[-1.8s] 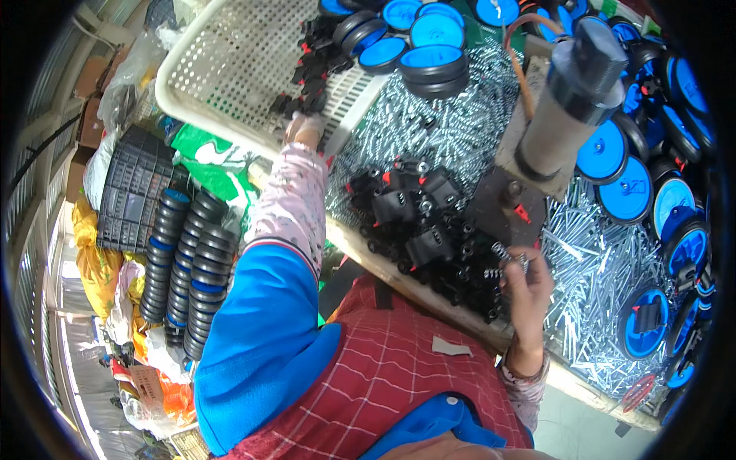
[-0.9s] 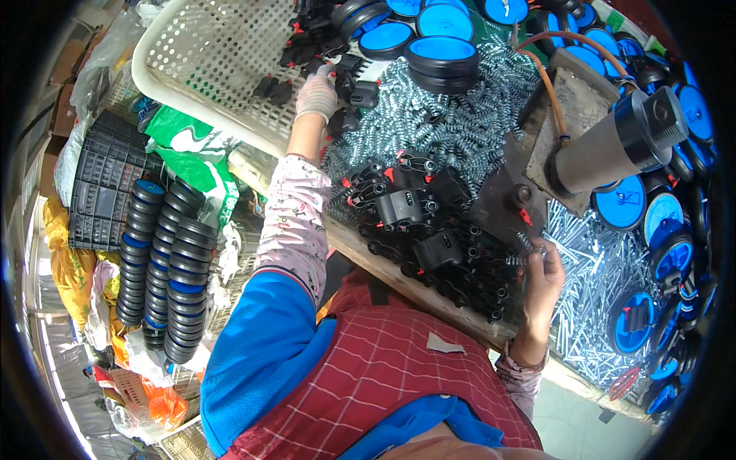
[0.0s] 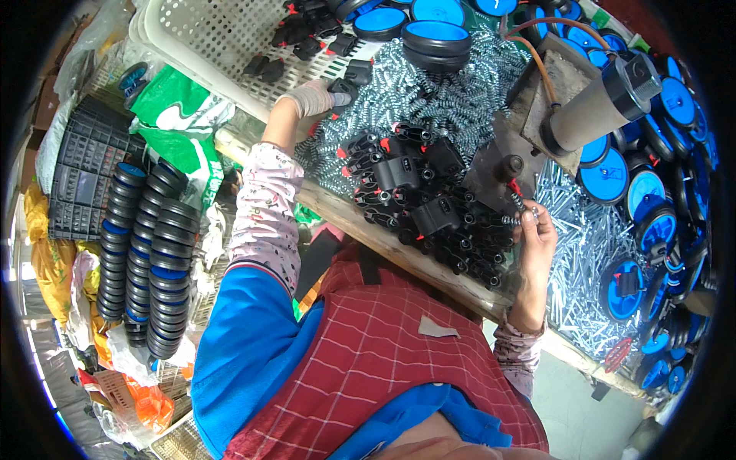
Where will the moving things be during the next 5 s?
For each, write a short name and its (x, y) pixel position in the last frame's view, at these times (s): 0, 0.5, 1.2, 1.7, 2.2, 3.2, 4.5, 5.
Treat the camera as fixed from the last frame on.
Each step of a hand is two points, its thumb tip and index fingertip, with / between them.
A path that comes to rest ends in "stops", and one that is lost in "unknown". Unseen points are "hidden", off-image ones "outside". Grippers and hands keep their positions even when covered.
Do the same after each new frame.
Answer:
black plastic housing with red tab: (343, 91) (363, 105) (362, 111) (320, 142) (308, 166) (284, 173) (324, 170) (324, 170)
black plastic housing with red tab: (358, 71) (358, 71) (358, 71) (358, 71) (358, 71) (358, 71) hidden (400, 93)
small bunch of metal springs: (523, 206) (480, 146) (383, 70) (352, 109) (323, 148) hidden hidden hidden
left hand: (350, 101)/(336, 90) (362, 118)/(355, 92) (357, 123)/(343, 96) (322, 148)/(298, 125) (319, 179)/(299, 157) (293, 184)/(272, 169) (360, 78)/(378, 66) (394, 106)/(395, 80)
right hand: (526, 212)/(523, 202) (462, 154)/(460, 139) (371, 82)/(366, 69) (314, 104)/(301, 86) (330, 157)/(326, 141) (340, 183)/(342, 179) (398, 74)/(410, 70) (425, 80)/(424, 71)

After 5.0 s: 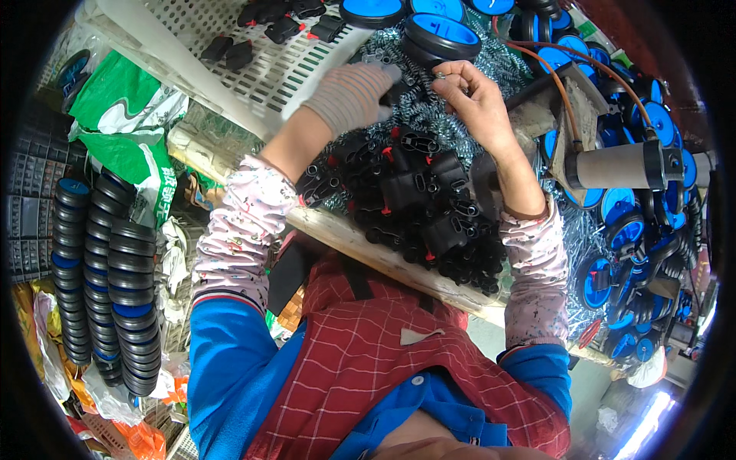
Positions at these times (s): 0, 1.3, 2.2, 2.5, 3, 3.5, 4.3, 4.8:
black plastic housing with red tab: hidden hidden (373, 84) (367, 118) (376, 114) (376, 114) hidden hidden
black plastic housing with red tab: hidden hidden hidden (336, 92) (334, 112) (332, 110) (330, 110) (346, 114)
left hand: (389, 106)/(390, 77) (313, 5)/outside (328, 58)/(314, 36) (340, 98)/(332, 68) (337, 123)/(327, 97) (333, 128)/(324, 100) (336, 121)/(313, 105) (322, 131)/(313, 117)
right hand: (435, 84)/(432, 73) (335, 24)/(329, 27) (390, 89)/(374, 70) (381, 125)/(364, 105) (401, 107)/(393, 93) (379, 76)/(375, 64) (359, 98)/(348, 84) (348, 95)/(342, 88)

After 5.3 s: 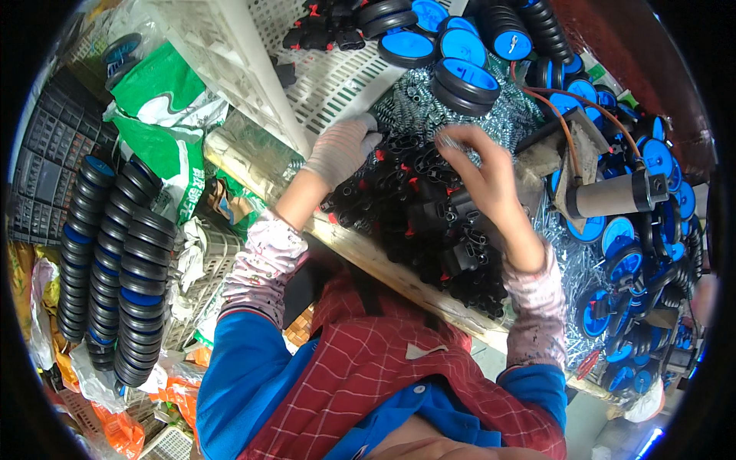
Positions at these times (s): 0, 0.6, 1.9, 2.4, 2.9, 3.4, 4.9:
black plastic housing with red tab: hidden hidden (421, 187) (432, 190) (465, 278) (478, 283) hidden
small bunch of metal springs: hidden hidden hidden (487, 165) (471, 283) (489, 281) (522, 270)
left hand: (378, 139)/(370, 128) (353, 44)/(349, 32) (427, 200)/(422, 178) (431, 201)/(437, 170) (461, 297)/(477, 275) (464, 302)/(478, 282) (326, 19)/outside
right hand: (445, 152)/(445, 134) (522, 267)/(527, 253) (485, 193)/(489, 176) (484, 172)/(489, 157) (472, 293)/(475, 277) (481, 290)/(486, 278) (520, 270)/(512, 269)

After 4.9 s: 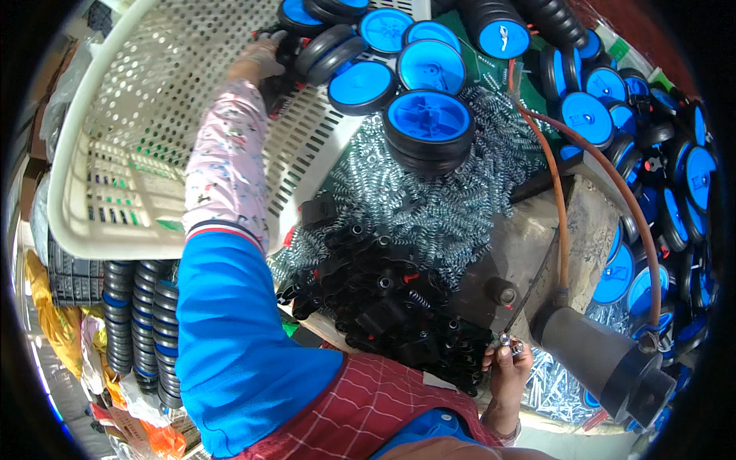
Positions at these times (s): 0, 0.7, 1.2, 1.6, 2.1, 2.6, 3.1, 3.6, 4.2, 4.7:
black plastic housing with red tab: (284, 48) (388, 117) (444, 221) (450, 232) (440, 223) (443, 207) (441, 210) (434, 210) hidden hidden
small bunch of metal springs: (509, 344) (468, 346) (481, 267) (456, 247) (468, 232) (479, 217) (461, 219) hidden hidden hidden
left hand: (278, 68)/(283, 29) (390, 141)/(415, 93) (426, 240)/(456, 193) (430, 248)/(460, 205) (426, 242)/(455, 207) (437, 216)/(454, 193) (431, 213)/(447, 196) (421, 208)/(438, 187) (295, 85)/(275, 79) (307, 75)/(283, 65)
right hand: (503, 347)/(500, 340) (465, 355)/(466, 336) (472, 271)/(479, 252) (463, 254)/(467, 239) (451, 274)/(434, 255) (474, 225)/(476, 206) (462, 226)/(471, 217) (444, 278)/(442, 264) (430, 317)/(436, 311) (440, 343)/(450, 334)

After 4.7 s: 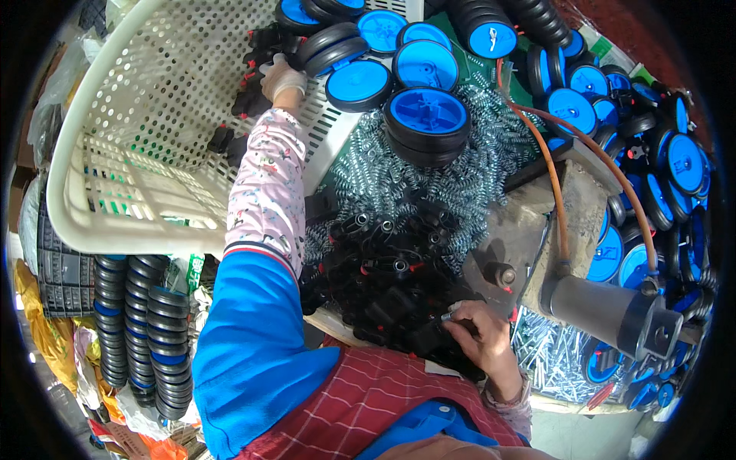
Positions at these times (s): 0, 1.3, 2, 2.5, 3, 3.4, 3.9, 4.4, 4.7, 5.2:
black plastic housing with red tab: hidden (324, 209) (394, 180) (394, 177) (396, 152) (344, 178) (288, 223) (260, 258) (315, 239) (360, 305)
small bunch of metal springs: hidden hidden (428, 162) (420, 171) (430, 181) (400, 185) hidden hidden hidden hidden
small bunch of metal springs: hidden hidden hidden hidden hidden hidden hidden hidden (352, 238) (392, 297)
left hand: (304, 71)/(280, 61) (327, 225)/(313, 197) (388, 202)/(395, 163) (375, 182)/(386, 158) (382, 161)/(384, 137) (341, 198)/(348, 163) (293, 241)/(267, 199) (269, 266)/(250, 264) (313, 252)/(305, 240) (380, 314)/(376, 290)
right hand: (448, 326)/(458, 316) (404, 187)/(404, 174) (428, 168)/(430, 152) (423, 174)/(422, 159) (422, 189)/(421, 171) (395, 198)/(395, 171) (304, 250)/(275, 217) (311, 251)/(300, 242) (359, 243)/(349, 220) (404, 310)/(407, 290)

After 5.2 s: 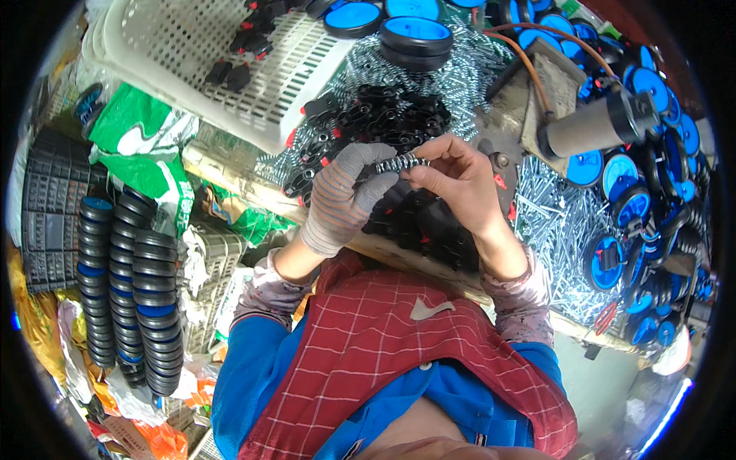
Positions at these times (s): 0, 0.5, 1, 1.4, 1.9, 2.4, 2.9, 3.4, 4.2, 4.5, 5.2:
black plastic housing with red tab: (371, 172) (435, 238) (441, 243) (457, 234) hidden hidden hidden hidden hidden hidden hidden
black plastic housings with red tabs: hidden hidden hidden hidden hidden hidden (270, 40) (255, 20) (426, 165) (424, 187) (417, 181)
small bunch of metal springs: (401, 163) (444, 238) (466, 243) (479, 229) (502, 205) (491, 212) (486, 214) (495, 218) (488, 195) (452, 170) hidden
left hand: (391, 181)/(386, 155) (451, 250)/(456, 232) (447, 249)/(453, 230) (467, 239)/(472, 216) outside/(274, 2) (283, 52)/(251, 50) (270, 53)/(258, 43) (256, 34)/(243, 17) (425, 171)/(425, 137) (425, 195)/(419, 158) (419, 190)/(415, 155)
right hand: (414, 173)/(415, 156) (451, 251)/(441, 234) (458, 252)/(456, 226) (462, 234)/(464, 222) (501, 206)/(498, 201) (486, 213)/(486, 206) (479, 219)/(481, 209) (488, 222)/(481, 218) (486, 202)/(491, 182) (472, 187)/(462, 165) (451, 209)/(441, 183)

